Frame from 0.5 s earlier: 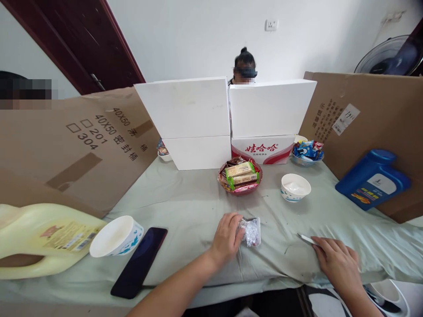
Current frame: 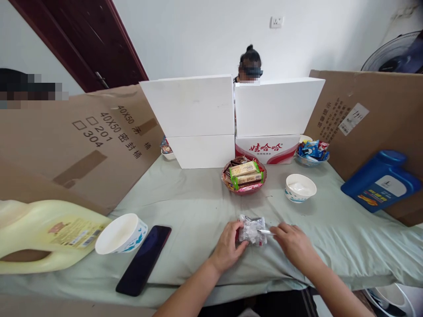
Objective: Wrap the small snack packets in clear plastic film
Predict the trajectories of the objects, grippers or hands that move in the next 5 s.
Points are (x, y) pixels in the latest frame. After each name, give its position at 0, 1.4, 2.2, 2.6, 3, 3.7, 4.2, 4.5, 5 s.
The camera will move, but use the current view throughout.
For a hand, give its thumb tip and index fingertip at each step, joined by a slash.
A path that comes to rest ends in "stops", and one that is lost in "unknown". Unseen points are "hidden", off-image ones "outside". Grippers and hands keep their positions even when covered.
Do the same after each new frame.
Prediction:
small dark snack packet with red edges: (252, 230) (250, 231) (256, 235) (252, 249) (218, 205) (251, 159) (253, 163) stops
clear plastic film: (252, 230) (245, 228) (251, 232) (247, 238) (240, 235) (238, 233) (238, 236) stops
white utility knife: (271, 232) (328, 250) stops
green-edged wafer packet: (244, 168) (244, 168) (244, 168) (244, 168) (244, 168) (244, 168) (244, 168) (262, 213) (259, 206)
left hand: (245, 241)/(245, 225) (242, 229)/(242, 221) (256, 248)/(246, 227) (244, 258)/(245, 242) (215, 210)/(209, 209) (244, 160)/(244, 156) (251, 180)/(253, 176) (259, 227)/(262, 206) (255, 209)/(259, 199)
right hand: (278, 234)/(271, 232) (261, 227)/(257, 219) (269, 254)/(269, 257) (269, 238)/(258, 226) stops

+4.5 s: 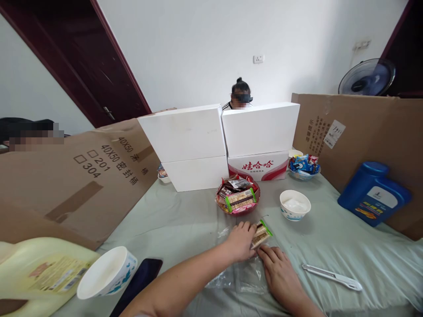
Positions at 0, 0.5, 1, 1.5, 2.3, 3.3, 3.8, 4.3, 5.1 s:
clear plastic film: (238, 269) (235, 268) (236, 263) (236, 260) (234, 257) (235, 257) (235, 257) (236, 258) (243, 270)
green-edged wafer packet: (259, 235) (255, 227) (238, 185) (241, 193) (241, 195) (241, 195) (237, 188) (243, 188) (239, 190)
left hand: (256, 253)/(258, 228) (249, 232)/(254, 220) (233, 192)/(238, 182) (241, 189)/(241, 180) (254, 175)/(256, 166) (260, 176)/(258, 173) (229, 199)/(232, 183) (241, 204)/(242, 194) (234, 273)/(229, 241)
right hand: (268, 263)/(256, 250) (268, 263)/(256, 252) (267, 263)/(256, 252) (267, 263)/(256, 252) (266, 264)/(255, 253) (266, 262)/(256, 253) (266, 262)/(256, 253) (266, 261)/(257, 252) (255, 270)/(254, 245)

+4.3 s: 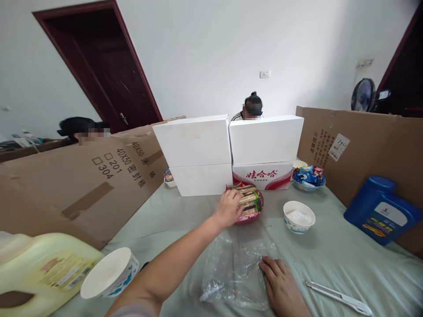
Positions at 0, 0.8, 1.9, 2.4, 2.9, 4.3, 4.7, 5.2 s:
clear plastic film: (237, 268) (244, 282) (249, 273) (244, 280) (250, 277) (257, 281) (247, 279) (250, 279)
left hand: (244, 212)/(246, 202) (234, 284)/(231, 249) (214, 304)/(216, 309) (213, 264)/(217, 259) (217, 251)/(221, 242) (250, 300)/(255, 266) (239, 292)/(241, 257) (213, 311)/(222, 297)
right hand: (268, 274)/(258, 263) (256, 283)/(256, 255) outside (278, 269)/(274, 267) (283, 274)/(283, 263) (298, 267)/(292, 258) (254, 291)/(255, 259) outside/(280, 311)

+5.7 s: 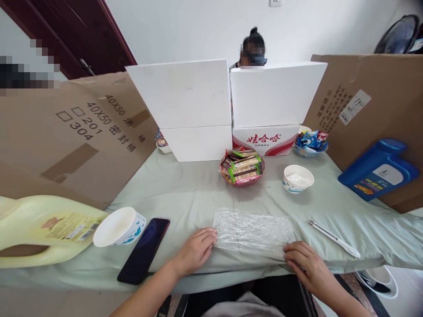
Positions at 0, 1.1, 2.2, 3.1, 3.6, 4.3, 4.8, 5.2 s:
clear plastic film: (253, 232) (251, 224) (259, 229) (250, 223) (258, 221) (258, 225) (256, 217) (253, 217)
left hand: (210, 243)/(216, 247) (242, 226)/(243, 214) (259, 269)/(256, 232) (250, 245)/(255, 236) (251, 222)/(252, 221) (253, 226)/(259, 222) (245, 222)/(256, 206) (250, 218)/(251, 217)
right hand: (289, 260)/(284, 261) (261, 237)/(259, 219) (270, 230)/(265, 222) (254, 207)/(252, 204) (265, 205)/(264, 202) (265, 246)/(260, 244) (260, 211)/(259, 212) (258, 209)/(259, 211)

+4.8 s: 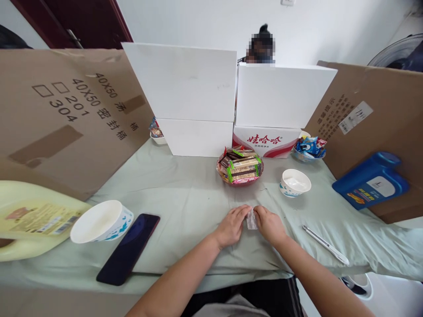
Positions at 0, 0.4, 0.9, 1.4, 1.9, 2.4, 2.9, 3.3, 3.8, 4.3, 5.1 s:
green-edged wafer packet: (243, 163) (243, 163) (243, 163) (243, 163) (243, 163) (243, 163) (243, 163) (243, 163) (279, 182) (329, 182) (316, 159)
red basket of snacks: (241, 167) (241, 167) (241, 167) (241, 167) (241, 167) (241, 167) (241, 167) (241, 169) (276, 186) (320, 186) (308, 162)
white paper bowl with blue pattern: (295, 183) (295, 183) (295, 183) (295, 183) (292, 183) (308, 167) (315, 163) (321, 164) stops
left hand: (240, 224)/(253, 209) (245, 220)/(246, 219) (241, 221)/(245, 212) (240, 220)/(244, 217) stops
right hand: (256, 213)/(254, 214) (253, 211)/(254, 213) (253, 227)/(246, 223) (286, 181)/(287, 178) (285, 183)/(287, 183) (300, 175)/(305, 172) (315, 169)/(316, 168) (255, 184)/(255, 177) (293, 205)/(294, 203) (331, 206)/(335, 205) (321, 178)/(326, 176)

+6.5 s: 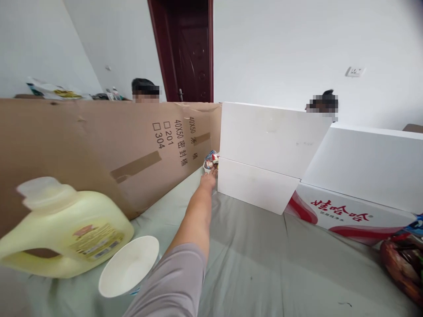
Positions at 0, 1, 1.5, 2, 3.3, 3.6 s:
white tub of assorted snacks: (211, 165) (210, 166) (198, 186) (218, 233) outside outside
left hand: (218, 178)/(217, 172) (217, 177)/(215, 175) (205, 196)/(202, 193) (222, 252)/(222, 243) outside/(262, 266) outside/(256, 268)

